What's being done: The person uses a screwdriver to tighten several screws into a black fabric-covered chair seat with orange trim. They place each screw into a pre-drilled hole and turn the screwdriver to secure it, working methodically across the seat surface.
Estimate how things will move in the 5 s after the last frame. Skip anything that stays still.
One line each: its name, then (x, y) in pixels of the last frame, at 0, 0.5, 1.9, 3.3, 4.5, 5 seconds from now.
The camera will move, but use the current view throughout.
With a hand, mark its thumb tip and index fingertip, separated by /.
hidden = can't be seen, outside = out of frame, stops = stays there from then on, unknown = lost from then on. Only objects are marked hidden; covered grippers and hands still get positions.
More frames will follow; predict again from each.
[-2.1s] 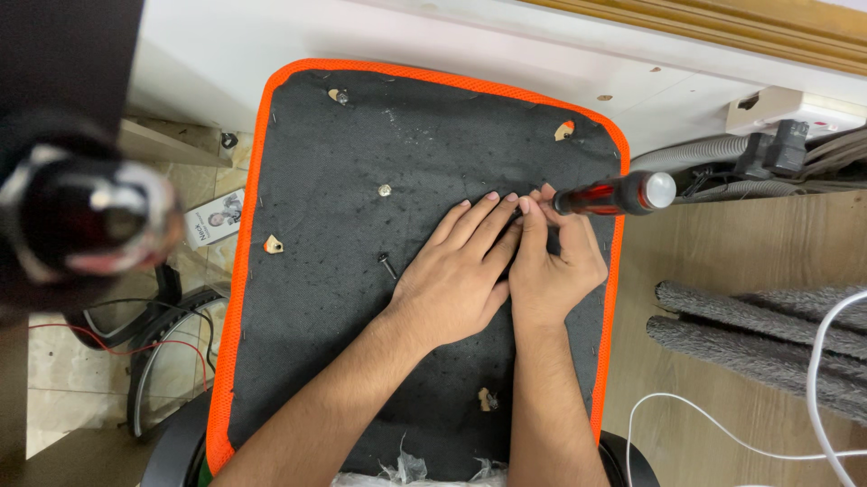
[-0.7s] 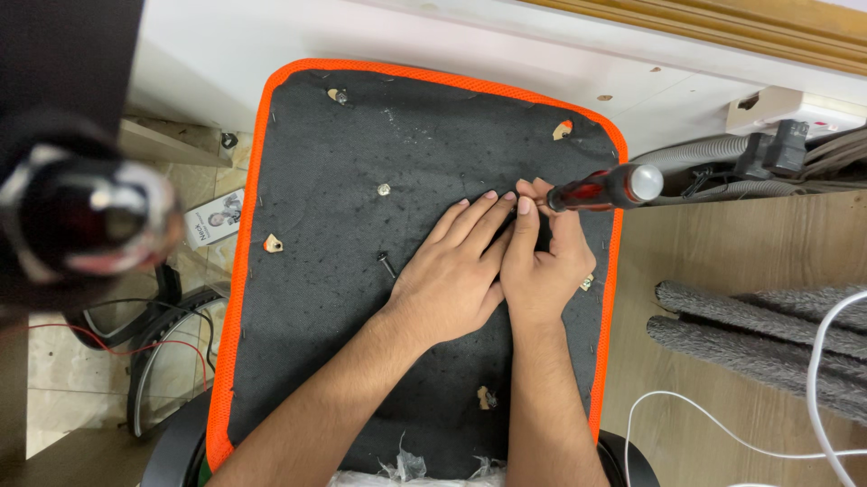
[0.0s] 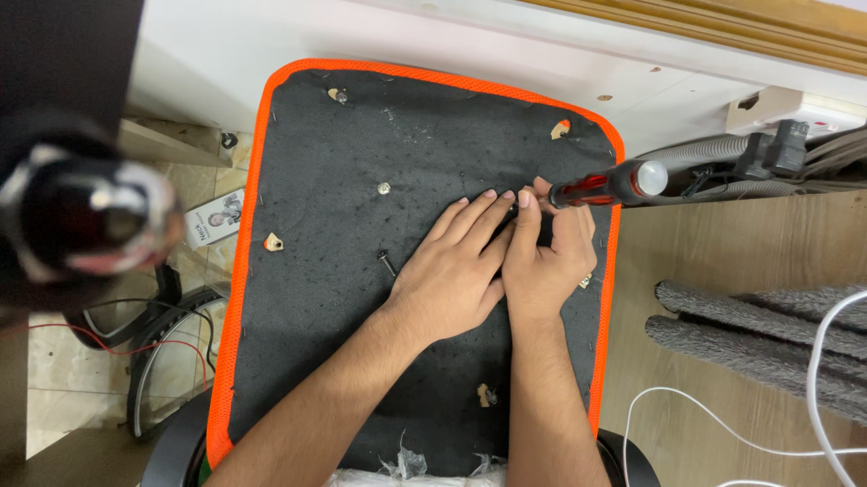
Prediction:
red and black screwdriver: (596, 188) (563, 177) (600, 176) (600, 202) (551, 182) (584, 179)
right hand: (527, 196)/(531, 200) (523, 195)/(538, 201) (529, 192)/(536, 177) (527, 196)/(523, 185) (517, 193)/(513, 177) (524, 188)/(516, 179)

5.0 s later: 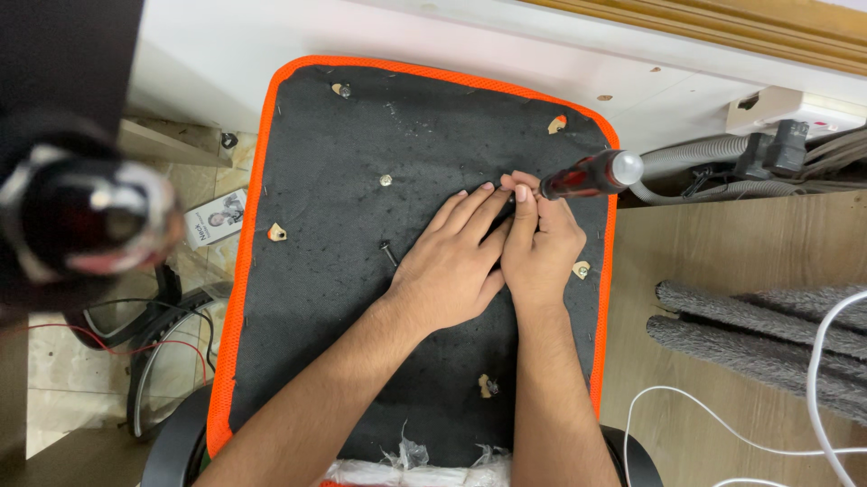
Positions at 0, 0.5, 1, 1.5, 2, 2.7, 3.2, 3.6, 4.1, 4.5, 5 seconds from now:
red and black screwdriver: (583, 179) (596, 186) (575, 180) (593, 194) (598, 194) (618, 192) (550, 185) (612, 190) (627, 195) (581, 189) (607, 184)
left hand: (506, 268)/(508, 221) (506, 270)/(513, 218) (506, 275)/(511, 222) (507, 280)/(511, 227) (510, 286)/(513, 232) (508, 293)/(512, 235) (505, 292)/(509, 238) (507, 294)/(511, 238) (506, 290)/(507, 238) (502, 285)/(504, 228) (500, 282)/(502, 230)
right hand: (523, 187)/(516, 179) (528, 190)/(522, 178) (526, 196)/(516, 186) (531, 198)/(534, 181) (530, 197)/(536, 192) (534, 195)/(540, 197) (520, 199)/(519, 190) (533, 197)/(527, 200) (531, 192)/(529, 204) (522, 195)/(526, 199) (529, 195)/(529, 188)

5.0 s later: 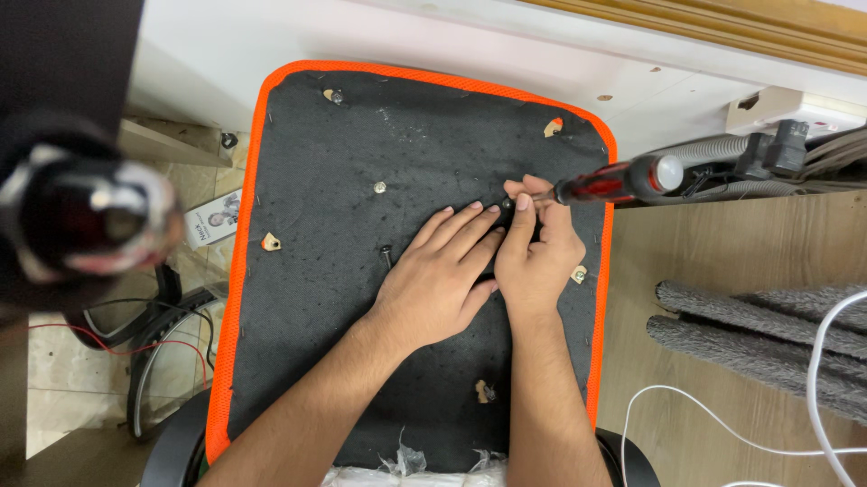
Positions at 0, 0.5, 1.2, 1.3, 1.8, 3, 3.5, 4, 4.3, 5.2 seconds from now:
red and black screwdriver: (603, 184) (591, 248) (417, 200) (420, 205) (457, 216) (457, 216) (457, 216) (458, 216) (458, 216) (469, 213)
left hand: (497, 284)/(499, 231) (484, 271)/(485, 212) (442, 227)/(369, 160) (442, 227)/(379, 157) (473, 248)/(479, 207) (475, 249)/(479, 209) (475, 249)/(479, 208) (479, 249)/(481, 208) (478, 249)/(481, 208) (485, 256)/(487, 212)
right hand: (526, 196)/(526, 189) (525, 208)/(517, 195) (446, 254)/(444, 244) (474, 238)/(468, 232) (500, 206)/(518, 217) (499, 210)/(512, 191) (498, 204)/(510, 188) (503, 206)/(496, 190) (499, 204)/(505, 190) (503, 208)/(509, 188)

